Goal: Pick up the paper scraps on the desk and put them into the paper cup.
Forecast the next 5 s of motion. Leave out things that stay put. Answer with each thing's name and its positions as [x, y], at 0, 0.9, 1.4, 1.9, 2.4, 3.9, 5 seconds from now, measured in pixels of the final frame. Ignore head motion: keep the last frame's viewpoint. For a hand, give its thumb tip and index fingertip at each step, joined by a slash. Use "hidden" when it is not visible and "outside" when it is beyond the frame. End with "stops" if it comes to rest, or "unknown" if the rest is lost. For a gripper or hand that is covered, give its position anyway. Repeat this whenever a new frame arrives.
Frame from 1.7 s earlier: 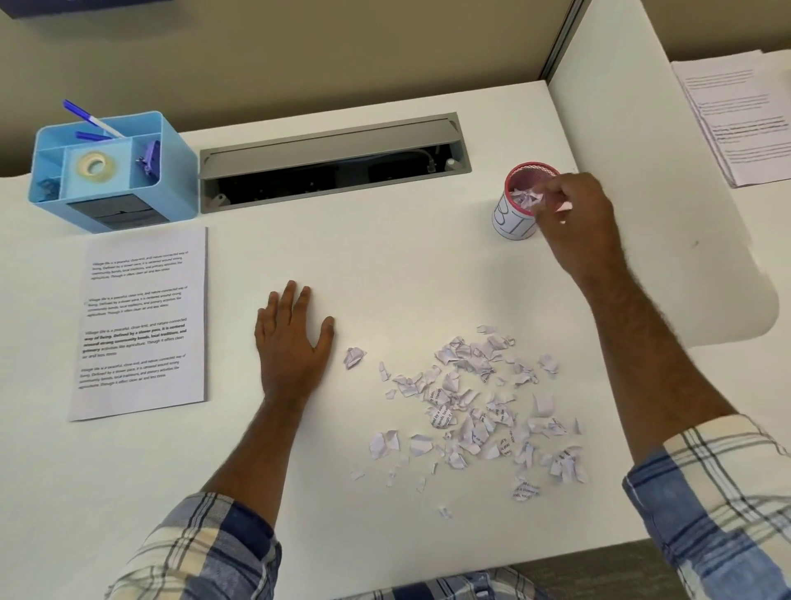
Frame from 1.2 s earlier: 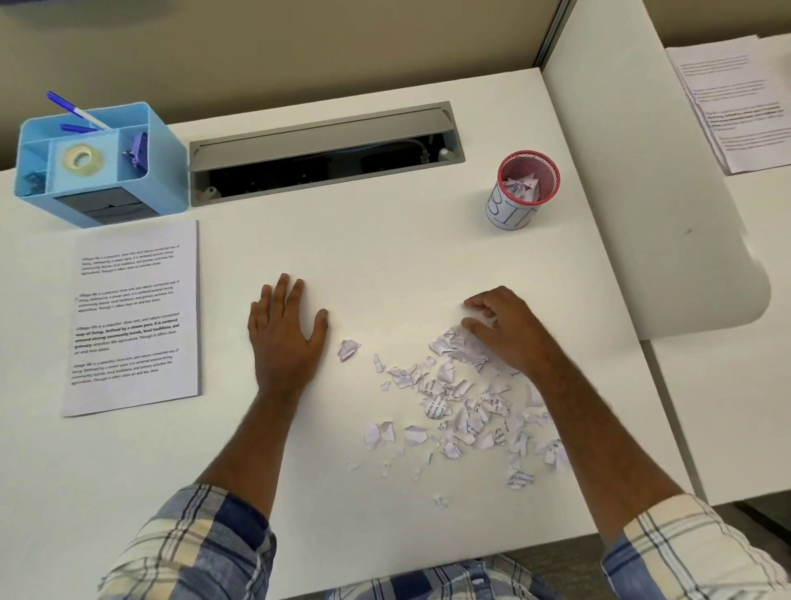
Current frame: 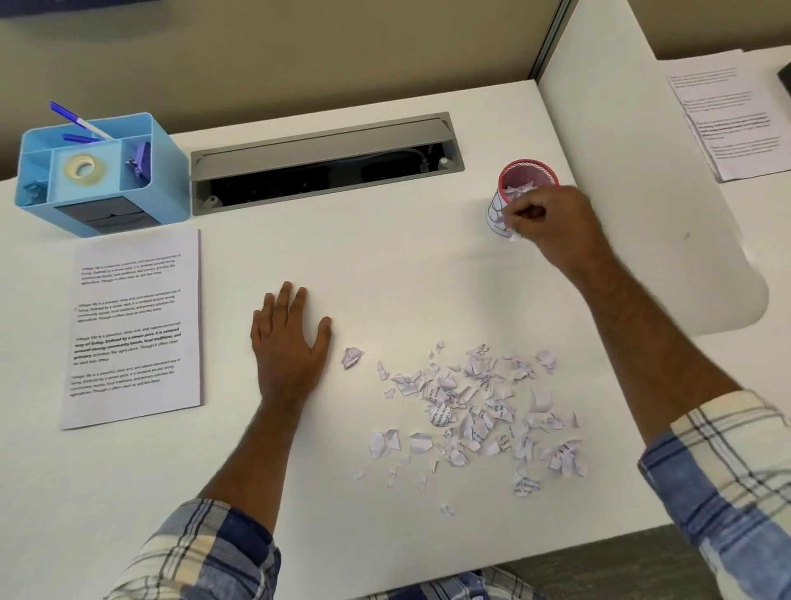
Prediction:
crumpled white paper scraps: [351, 358] [351, 358] [359, 372] [399, 385] [429, 362] hidden hidden
bunch of white paper scraps: hidden hidden hidden hidden hidden [495, 365] [479, 345]
right hand: [507, 220]/[505, 214] [439, 276]/[430, 267] [358, 380]/[347, 369] [417, 396]/[395, 385] [435, 358]/[419, 355] [528, 311]/[529, 301] [478, 352]/[470, 341]

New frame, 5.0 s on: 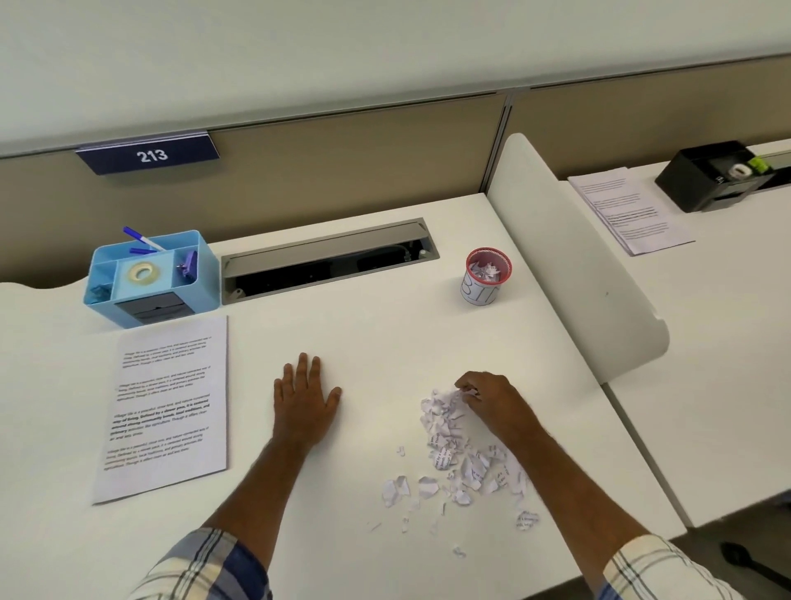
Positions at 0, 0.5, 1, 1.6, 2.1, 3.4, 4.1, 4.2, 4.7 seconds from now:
bunch of white paper scraps: [467, 392] [473, 359] [488, 272] hidden hidden hidden hidden hidden hidden
pinch of white paper scraps: hidden hidden hidden hidden [446, 396] [482, 313] hidden hidden hidden
left hand: [335, 388]/[311, 358] [361, 371]/[349, 341] [382, 358]/[368, 327] stops
right hand: [467, 398]/[460, 390] [479, 358]/[474, 355] [492, 279]/[488, 275] [500, 254]/[492, 250] [467, 336]/[462, 328] [486, 317]/[484, 313] [497, 269]/[491, 262] [483, 292]/[477, 285] [429, 415]/[427, 396]

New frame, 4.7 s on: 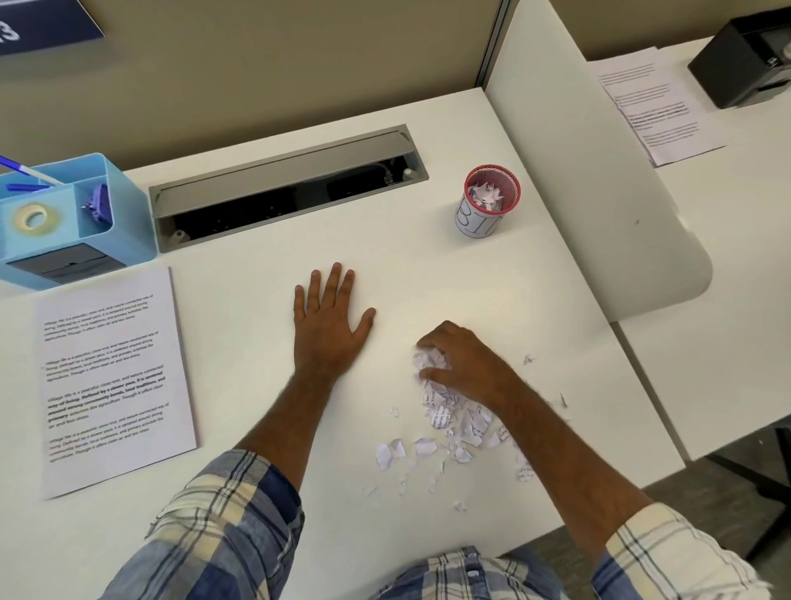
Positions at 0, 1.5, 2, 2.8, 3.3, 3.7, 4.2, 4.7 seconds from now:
bunch of white paper scraps: [430, 361] [487, 192] hidden hidden hidden hidden hidden hidden
pinch of white paper scraps: hidden [423, 367] [423, 367] [417, 369] [460, 295] [498, 187] hidden hidden
right hand: [424, 372]/[421, 350] [499, 190]/[499, 184] [439, 333]/[434, 322] [423, 368]/[412, 367] [456, 302]/[449, 297] [498, 192]/[494, 184] [514, 188]/[510, 180] [510, 302]/[500, 293]

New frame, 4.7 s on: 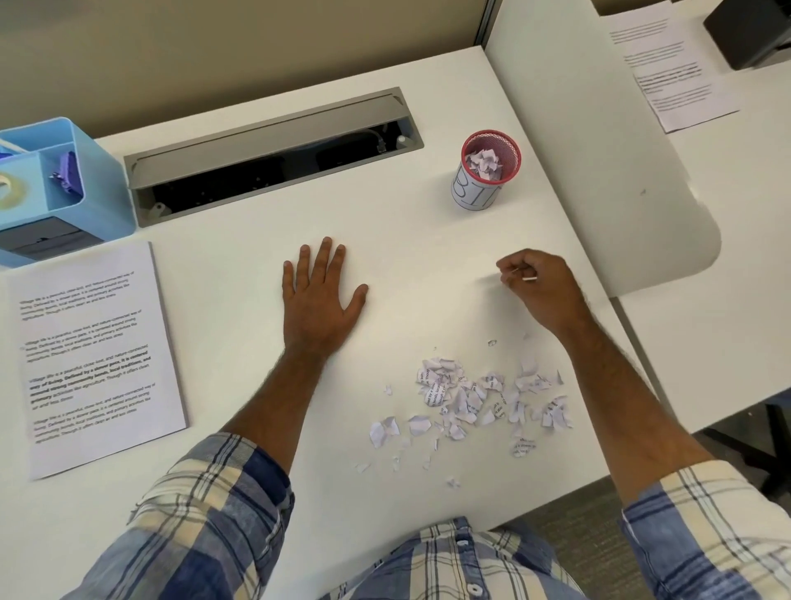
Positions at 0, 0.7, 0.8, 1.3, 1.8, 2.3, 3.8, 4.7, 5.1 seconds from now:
pinch of white paper scraps: [531, 377] [531, 377] [527, 372] [523, 361] [491, 244] [492, 153] hidden hidden hidden
bunch of printed paper scraps: [555, 413] [555, 413] [555, 413] [555, 413] [555, 413] [555, 413] [561, 412] [556, 351] [529, 229]
right hand: [508, 278]/[498, 269] [517, 389]/[507, 362] [517, 390]/[508, 371] [521, 360]/[514, 355] [489, 242]/[483, 236] [512, 148]/[501, 147] [551, 434]/[544, 389] [555, 347]/[551, 343] [537, 225]/[535, 218]

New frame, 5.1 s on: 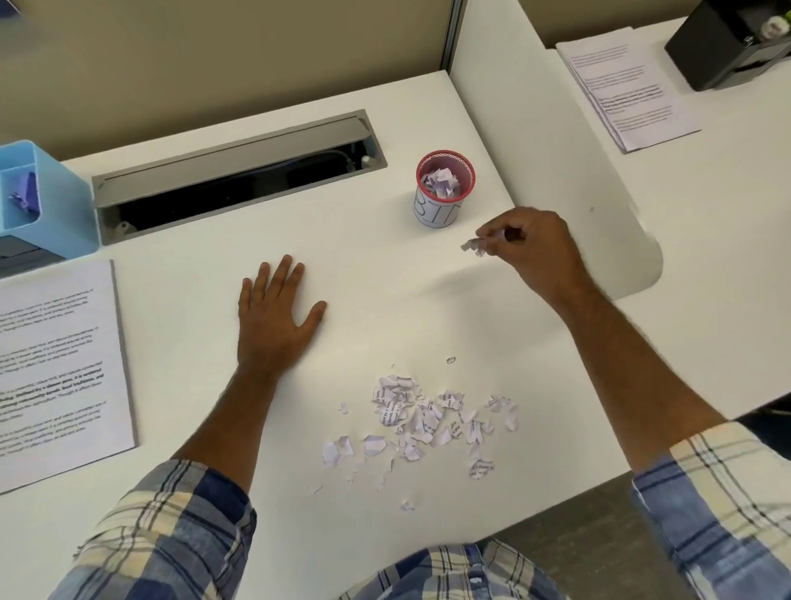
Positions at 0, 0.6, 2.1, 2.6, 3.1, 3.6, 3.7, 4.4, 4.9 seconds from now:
bunch of printed paper scraps: [476, 245] [442, 178] hidden hidden hidden hidden hidden hidden hidden
pinch of white paper scraps: [450, 402] [450, 402] [437, 402] [459, 335] [441, 164] hidden hidden hidden hidden
right hand: [483, 241]/[481, 234] [455, 163]/[446, 161] [439, 407]/[428, 400] [458, 336]/[452, 331] [443, 169]/[441, 162] [428, 187]/[429, 181] [428, 183]/[431, 174] [474, 345]/[472, 333] [480, 471]/[476, 396]

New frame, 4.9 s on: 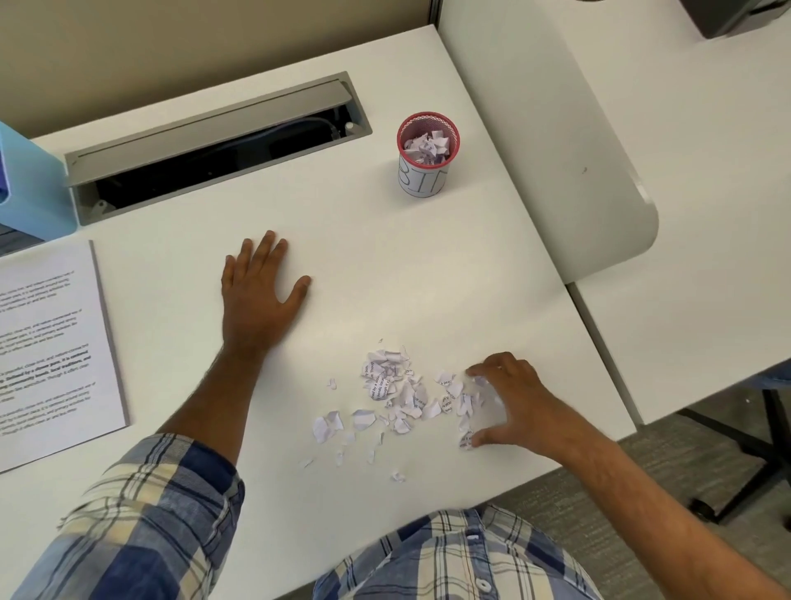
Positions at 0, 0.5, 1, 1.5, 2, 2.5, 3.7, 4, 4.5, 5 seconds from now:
bunch of white paper scraps: [473, 403] [477, 400] [490, 335] [445, 137] [428, 139] hidden hidden hidden hidden hidden
bunch of printed paper scraps: hidden hidden hidden [384, 373] [384, 373] [384, 373] [388, 358] [409, 261] [429, 127] hidden
right hand: [469, 443]/[466, 369] [472, 407]/[466, 401] [485, 339]/[484, 331] [441, 140]/[444, 134] [448, 116]/[439, 105] [427, 249]/[420, 241] [405, 357]/[400, 353] [418, 267]/[417, 253] [430, 128]/[423, 126] [424, 156]/[417, 154]

